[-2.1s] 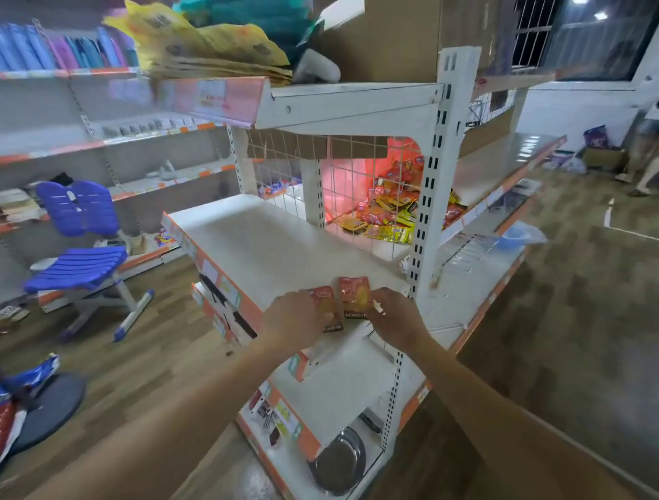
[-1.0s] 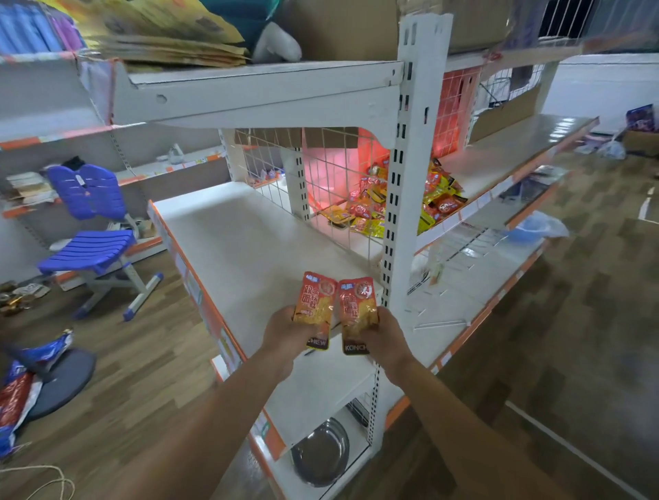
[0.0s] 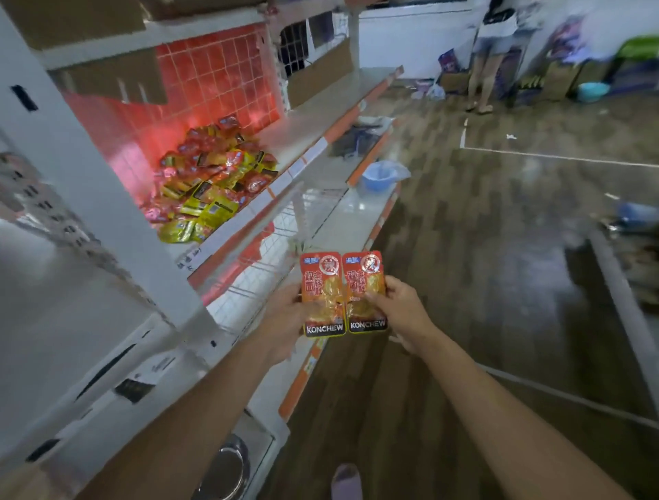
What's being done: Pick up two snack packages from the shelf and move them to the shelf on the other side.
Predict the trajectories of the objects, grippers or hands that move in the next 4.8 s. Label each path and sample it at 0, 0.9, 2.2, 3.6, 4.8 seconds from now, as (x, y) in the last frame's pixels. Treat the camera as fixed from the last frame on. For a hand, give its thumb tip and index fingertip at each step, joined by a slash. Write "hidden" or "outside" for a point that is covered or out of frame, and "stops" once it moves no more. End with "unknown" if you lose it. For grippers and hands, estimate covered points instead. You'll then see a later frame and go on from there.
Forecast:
red Konchew snack packet: (322, 294) (410, 174) (398, 87) (370, 72) (357, 71)
red Konchew snack packet: (364, 292) (438, 172) (416, 87) (385, 55) (379, 55)
left hand: (326, 304)/(327, 289) (409, 170)/(410, 168) (397, 84)/(398, 81) (373, 70)/(369, 68) (362, 69)/(357, 69)
right hand: (363, 291)/(359, 285) (438, 173)/(436, 169) (416, 91)/(415, 90) (382, 63)/(379, 61) (374, 64)/(368, 62)

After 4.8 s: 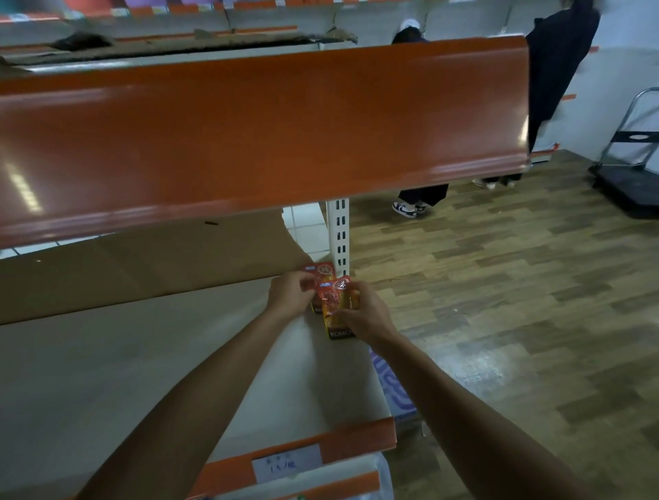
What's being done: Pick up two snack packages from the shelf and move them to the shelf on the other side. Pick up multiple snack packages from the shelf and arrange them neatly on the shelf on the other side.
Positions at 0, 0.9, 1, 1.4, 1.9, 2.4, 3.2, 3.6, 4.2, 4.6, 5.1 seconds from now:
red Konchew snack packet: (338, 306) (323, 299) (322, 299) (323, 303) (317, 287) (325, 297) stops
left hand: (314, 291)/(314, 276) (307, 293)/(311, 277) (305, 293)/(308, 276) (307, 290)/(307, 273) (287, 301)/(285, 285) (113, 381)/(108, 358) outside outside outside outside outside
right hand: (334, 310)/(345, 283) (320, 299)/(331, 286) (318, 300)/(330, 288) (316, 304)/(330, 285) (305, 304)/(305, 289) (131, 397)/(131, 365) outside outside outside outside outside

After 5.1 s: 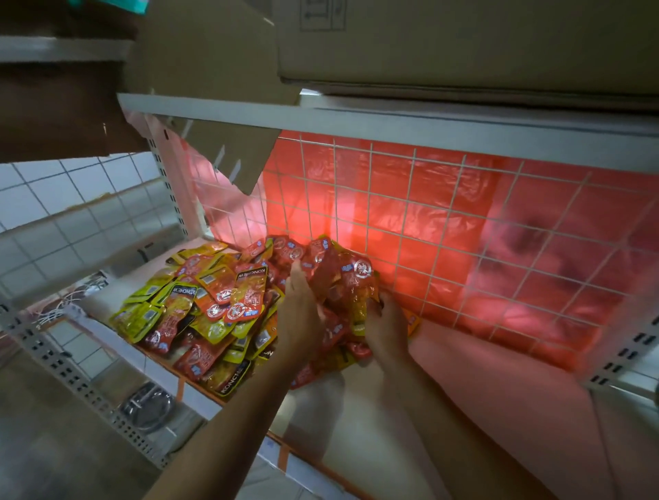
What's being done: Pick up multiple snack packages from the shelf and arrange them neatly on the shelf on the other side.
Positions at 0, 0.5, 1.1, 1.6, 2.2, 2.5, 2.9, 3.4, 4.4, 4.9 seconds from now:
red Konchew snack packet: (321, 270) (400, 318) outside outside hidden hidden hidden hidden hidden hidden
red Konchew snack packet: (360, 291) (449, 331) outside hidden hidden hidden hidden hidden hidden hidden
left hand: (314, 303)/(298, 261) (409, 343)/(412, 328) outside outside unknown
right hand: (370, 301)/(368, 295) (451, 335)/(450, 330) outside unknown

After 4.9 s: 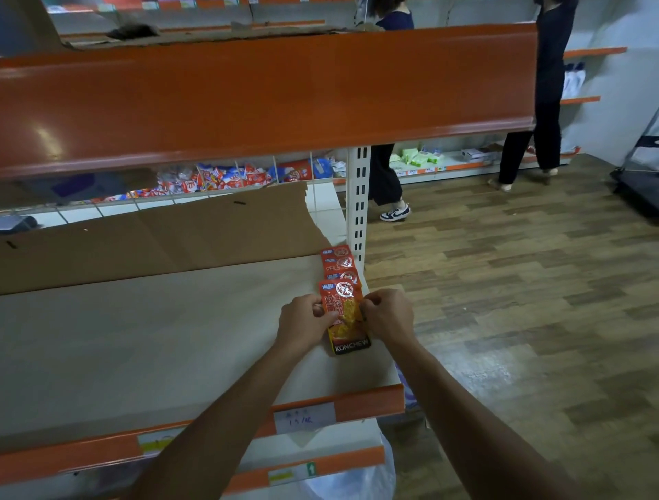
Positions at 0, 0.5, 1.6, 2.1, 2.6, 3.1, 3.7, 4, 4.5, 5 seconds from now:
left hand: (341, 308)/(328, 299) (346, 313)/(333, 309) (265, 306)/(257, 286) outside outside outside outside outside outside outside
right hand: (369, 299)/(363, 305) (367, 303)/(362, 305) (281, 299)/(278, 290) outside outside outside outside outside outside outside

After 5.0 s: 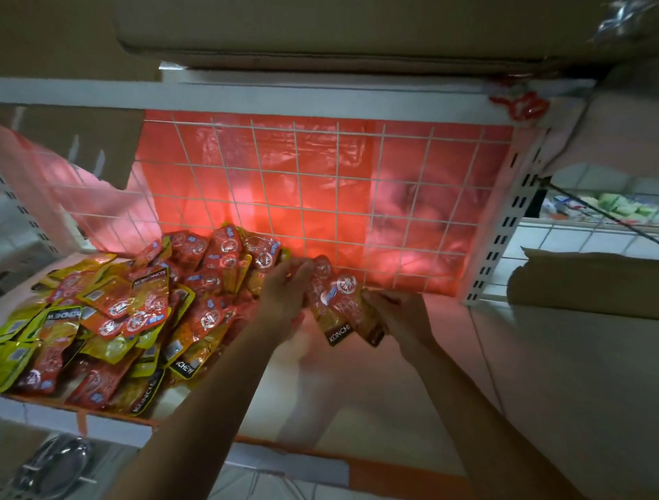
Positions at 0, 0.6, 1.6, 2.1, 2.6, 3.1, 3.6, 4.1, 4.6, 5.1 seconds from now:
red Konchew snack packet: (325, 303) (519, 365) outside outside outside outside outside outside outside outside
red Konchew snack packet: (355, 307) (536, 363) outside outside outside outside outside outside outside outside
left hand: (311, 264)/(319, 270) (507, 338)/(512, 326) outside outside outside outside outside outside outside outside
right hand: (363, 293)/(362, 293) (552, 341)/(549, 360) outside outside outside outside outside outside outside outside

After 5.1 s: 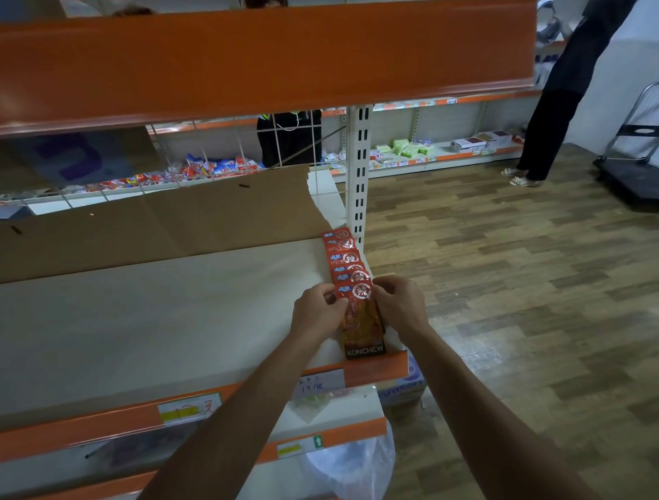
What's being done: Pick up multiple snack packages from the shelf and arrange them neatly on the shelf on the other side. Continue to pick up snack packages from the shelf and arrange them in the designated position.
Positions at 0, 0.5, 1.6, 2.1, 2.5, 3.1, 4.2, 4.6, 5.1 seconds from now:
left hand: (348, 292)/(336, 281) (351, 308)/(333, 295) (323, 301)/(313, 292) (102, 359)/(100, 338) outside outside outside outside outside
right hand: (372, 281)/(370, 280) (373, 284)/(372, 282) (358, 282)/(352, 278) (126, 347)/(125, 334) outside outside outside outside outside

